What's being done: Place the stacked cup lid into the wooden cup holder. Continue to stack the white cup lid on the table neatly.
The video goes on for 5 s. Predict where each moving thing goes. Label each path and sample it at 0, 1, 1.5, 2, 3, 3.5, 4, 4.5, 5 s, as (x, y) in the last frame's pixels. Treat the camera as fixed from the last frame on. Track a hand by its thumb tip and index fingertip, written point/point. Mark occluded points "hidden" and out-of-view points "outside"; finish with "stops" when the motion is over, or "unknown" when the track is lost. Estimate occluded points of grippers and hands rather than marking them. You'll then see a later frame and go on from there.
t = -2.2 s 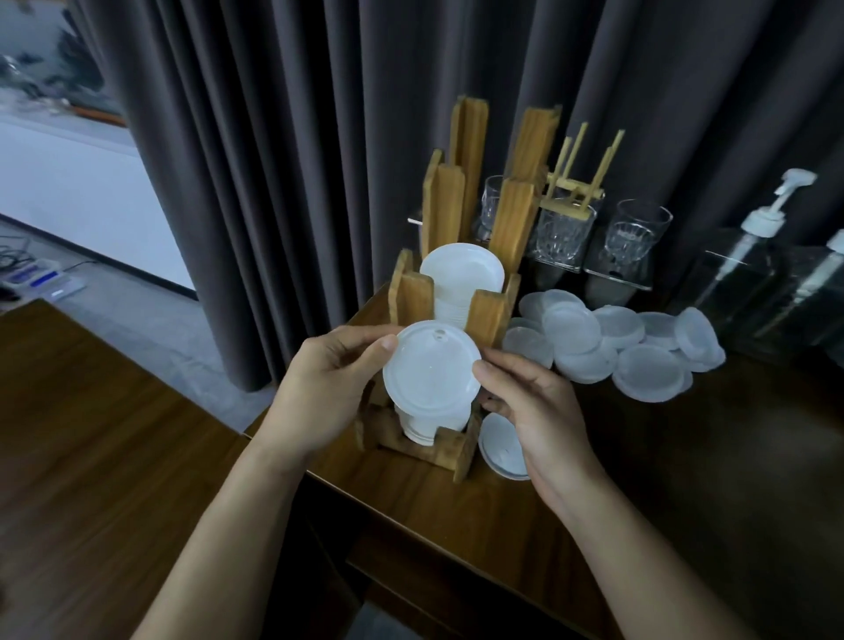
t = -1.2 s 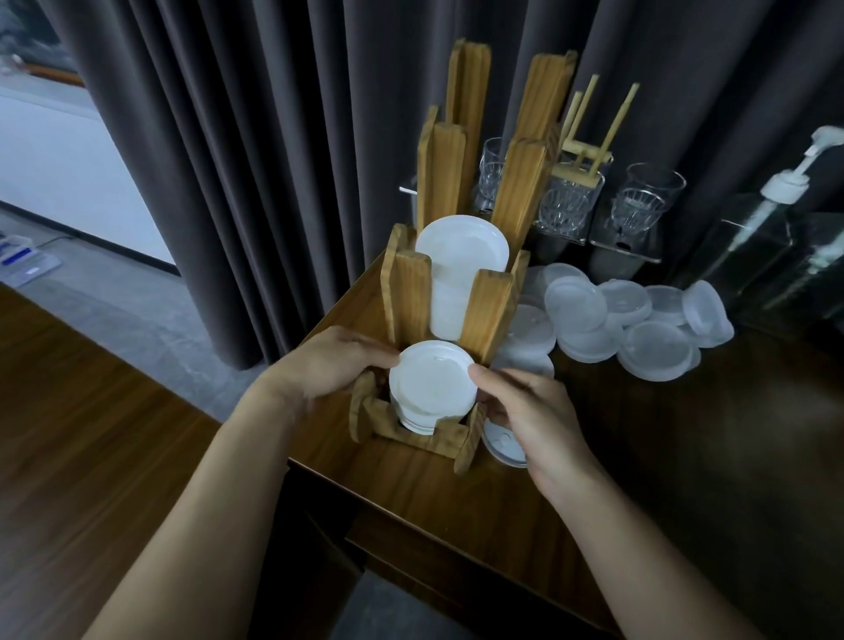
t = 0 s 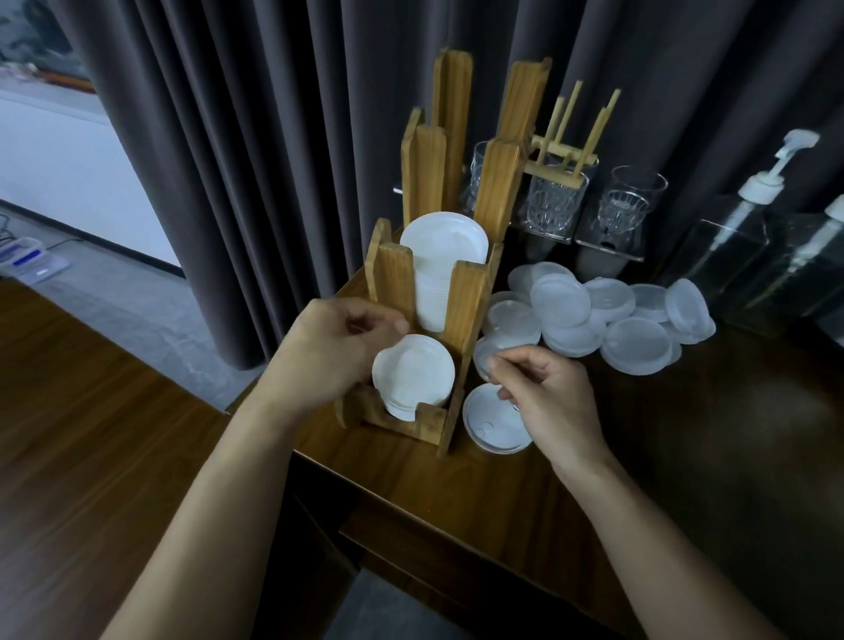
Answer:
white cup lid: (497, 418) (537, 440) (530, 428) (528, 424) (549, 413) (560, 420) (565, 423) (562, 423) (538, 413)
white cup lid: (491, 356) (491, 356) (491, 356) (521, 372) (578, 405) (564, 418) (569, 421) (564, 422) (540, 411)
white cup lid: (510, 325) (510, 325) (510, 325) (510, 325) (510, 325) (510, 325) (510, 325) (510, 325) (514, 349)
left hand: (399, 319)/(406, 321) (534, 417)/(526, 378) (517, 413)/(510, 390) (515, 425)/(514, 389) (549, 414)/(546, 380) (534, 400)/(544, 388) (551, 415)/(550, 386) (532, 404)/(542, 386) (508, 392)/(521, 376)
right hand: (490, 360)/(488, 362) (554, 412)/(551, 414) (565, 379)/(551, 375) (554, 398)/(547, 388) (565, 448)/(574, 428) (555, 462)/(564, 425) (551, 459)/(585, 381) (598, 390)/(570, 387) (526, 369)/(509, 316)

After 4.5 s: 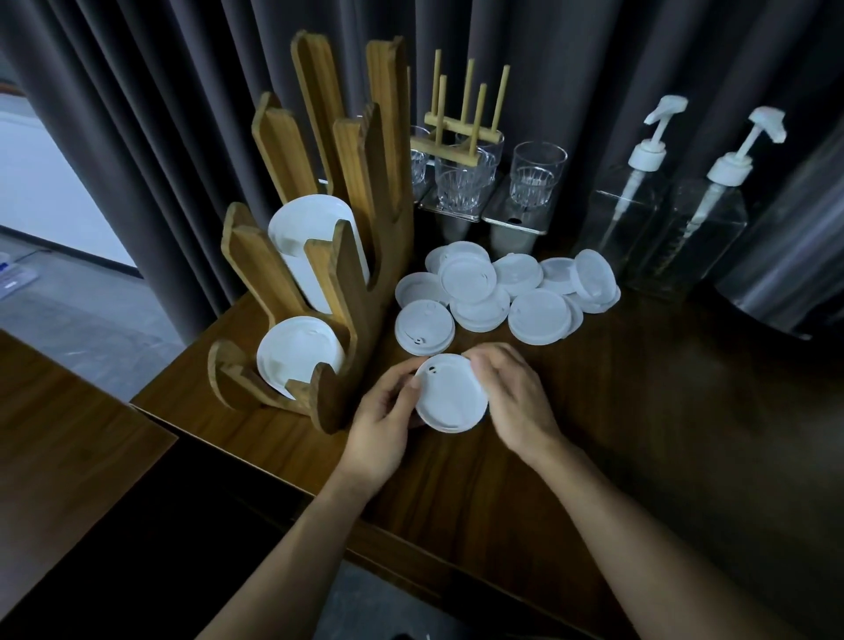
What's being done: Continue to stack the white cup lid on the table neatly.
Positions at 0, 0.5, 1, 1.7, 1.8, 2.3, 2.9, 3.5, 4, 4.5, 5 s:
white cup lid: (451, 393) (429, 384) (434, 383) (433, 378) (435, 377) (441, 383) hidden hidden hidden hidden hidden
white cup lid: (451, 392) (428, 382) (433, 381) (432, 378) (434, 377) hidden hidden hidden hidden hidden hidden
white cup lid: (423, 326) (417, 317) (446, 296) (501, 353) (498, 353) (430, 393) (449, 380) (536, 369) (531, 335) (518, 322) (508, 331)
white cup lid: (539, 317) (539, 317) (539, 317) (539, 317) (539, 317) (539, 317) (539, 317) (539, 317) (539, 317) (550, 316) (552, 328)
left hand: (415, 376)/(429, 359) (391, 366)/(410, 351) (395, 364)/(416, 350) (397, 360)/(404, 349) (399, 362)/(406, 353) (403, 366)/(418, 355) (420, 372)/(433, 352) (476, 359)/(488, 346) (466, 340)/(475, 332) (461, 335)/(472, 326) (459, 335)/(471, 327)
right hand: (473, 358)/(460, 358) (430, 345)/(411, 295) (445, 326)/(456, 284) (511, 349)/(516, 334) (515, 346)/(525, 331) (452, 373)/(465, 357) (470, 360)/(470, 357) (528, 367)/(526, 349) (528, 355)/(554, 299) (530, 339)/(552, 304) (566, 321)/(552, 327)

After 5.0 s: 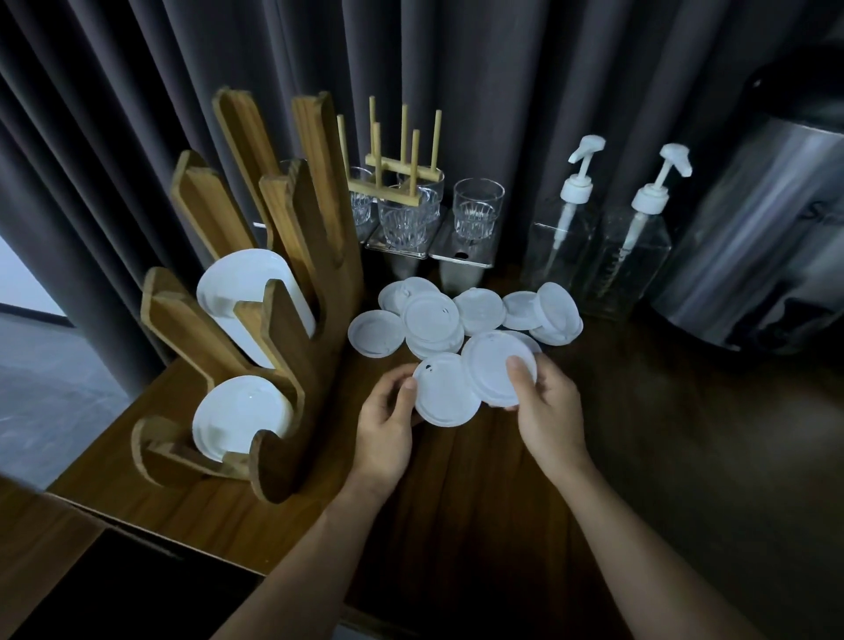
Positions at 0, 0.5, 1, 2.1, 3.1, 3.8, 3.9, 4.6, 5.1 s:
white cup lid: (498, 367) (466, 400) (456, 395) (450, 398) (445, 390) (440, 390) (435, 393) hidden hidden
white cup lid: hidden (496, 354) (496, 354) (496, 354) (517, 341) (500, 388) (478, 405) (455, 396) (459, 397)
left hand: (410, 378)/(422, 368) (409, 379)/(414, 355) (414, 385)/(430, 369) (421, 383)/(430, 365) (420, 385)/(418, 359) (416, 372)/(418, 352) (417, 375)/(422, 355) (469, 424)/(441, 364) (460, 415)/(444, 364)
right hand: (512, 357)/(501, 363) (469, 393)/(478, 383) (463, 390)/(471, 368) (497, 385)/(491, 381) (525, 359)/(530, 333) (519, 365)/(515, 356) (493, 379)/(488, 372) (473, 383)/(485, 372) (482, 377)/(475, 368)

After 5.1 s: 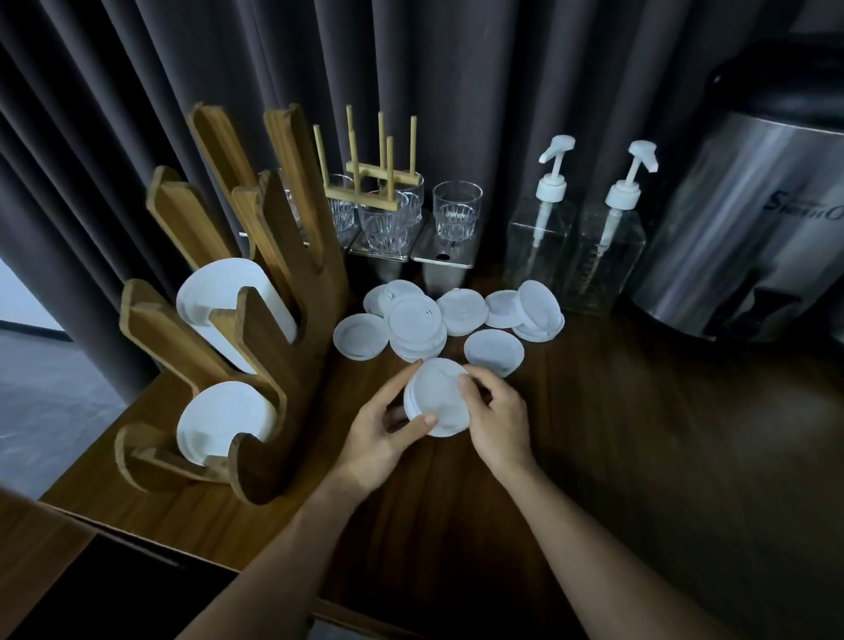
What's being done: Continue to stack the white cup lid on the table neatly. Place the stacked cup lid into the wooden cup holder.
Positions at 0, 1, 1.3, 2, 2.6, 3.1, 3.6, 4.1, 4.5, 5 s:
white cup lid: (439, 396) (435, 416) (417, 425) (420, 465) (371, 430) (200, 406) (201, 406) (209, 409) (214, 410) (208, 415)
left hand: (438, 413)/(423, 363) (399, 405)/(412, 385) (381, 415)/(397, 394) (389, 443)/(408, 417) (330, 422)/(343, 380) (136, 383)/(163, 361) (153, 380)/(174, 376) (174, 384)/(191, 390) (182, 385)/(198, 384) (182, 391)/(192, 387)
right hand: (461, 375)/(455, 367) (447, 386)/(431, 369) (428, 393)/(422, 378) (418, 428)/(413, 416) (400, 421)/(399, 403) (246, 385)/(261, 370) (243, 375)/(241, 386) (243, 384)/(246, 405) (249, 385)/(249, 402) (248, 394)/(250, 392)

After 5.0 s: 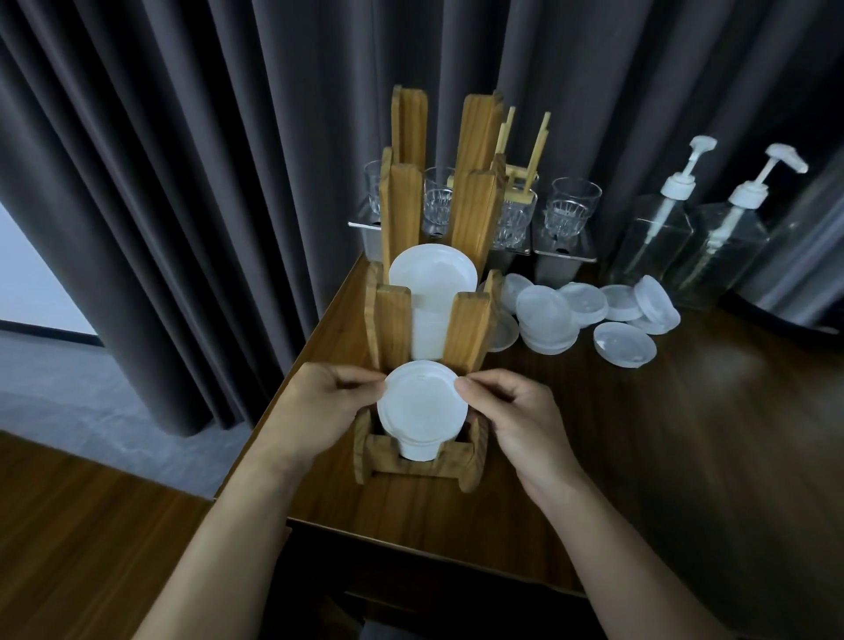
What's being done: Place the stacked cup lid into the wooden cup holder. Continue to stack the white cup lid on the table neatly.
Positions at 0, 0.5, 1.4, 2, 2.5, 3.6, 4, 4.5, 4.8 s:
white cup lid: (624, 344) (624, 344) (624, 344) (624, 344) (631, 350) (641, 380) (639, 383) (656, 373) (652, 374)
white cup lid: (545, 311) (545, 311) (545, 311) (545, 311) (552, 321) (630, 357) (632, 383) (651, 375) (647, 376)
left hand: (384, 379)/(396, 375) (399, 363)/(406, 360) (586, 367)/(579, 352) (574, 358)/(553, 313) (558, 349)/(537, 314) (642, 368)/(609, 334) (628, 385)/(622, 352) (657, 368)/(645, 343) (630, 357)/(631, 343)
right hand: (459, 382)/(457, 379) (498, 360)/(493, 360) (644, 371)/(646, 355) (629, 375)/(636, 342) (625, 367)/(638, 330) (641, 375)/(652, 337) (638, 371)/(654, 345) (665, 353)/(656, 339) (664, 353)/(663, 338)

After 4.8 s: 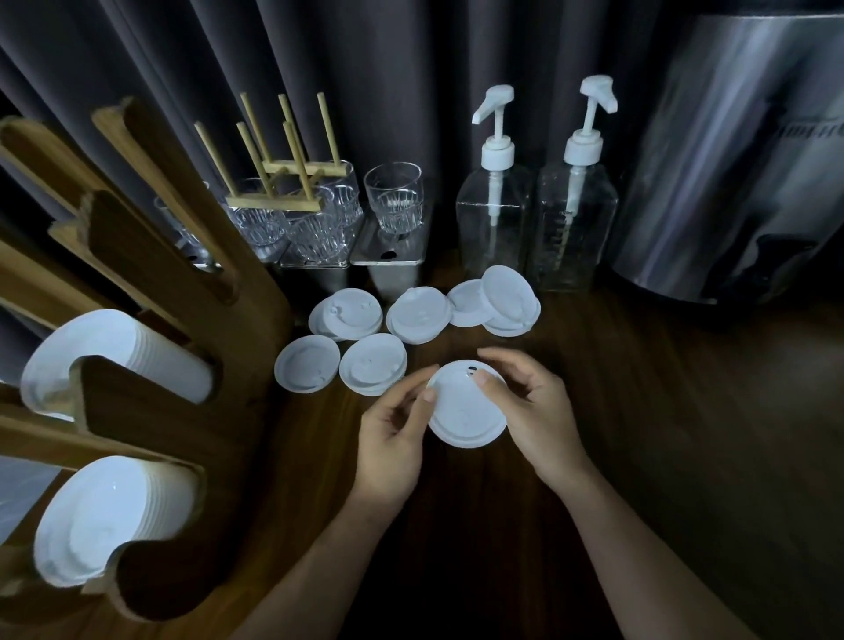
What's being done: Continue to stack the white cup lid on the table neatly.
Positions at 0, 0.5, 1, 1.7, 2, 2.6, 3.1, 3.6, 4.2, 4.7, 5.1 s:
white cup lid: (467, 402) (470, 388) (470, 379) (488, 365) (485, 365) hidden hidden hidden hidden hidden hidden
white cup lid: (373, 363) (375, 361) (377, 357) (448, 373) (457, 381) (466, 388) (476, 384) (483, 385) (488, 390) (487, 391) (495, 378)
white cup lid: hidden hidden hidden (377, 382) (377, 382) (377, 382) (377, 382) (377, 382) (377, 382) (390, 383) (407, 395)
left hand: (430, 389)/(437, 368) (381, 396)/(379, 365) (381, 385)/(385, 369) (486, 405)/(480, 385) (501, 408)/(480, 372) (439, 373)/(436, 375) (452, 386)/(435, 382) (454, 375)/(460, 345) (466, 399)/(466, 344) (391, 367)/(391, 338) (409, 393)/(390, 348)
right hand: (478, 375)/(479, 354) (492, 381)/(492, 362) (488, 383)/(494, 355) (495, 372)/(502, 353) (489, 382)/(497, 349) (495, 374)/(497, 350) (501, 371)/(504, 354) (505, 365)/(507, 350) (503, 362)/(498, 353) (505, 370)/(498, 347) (516, 372)/(507, 337)

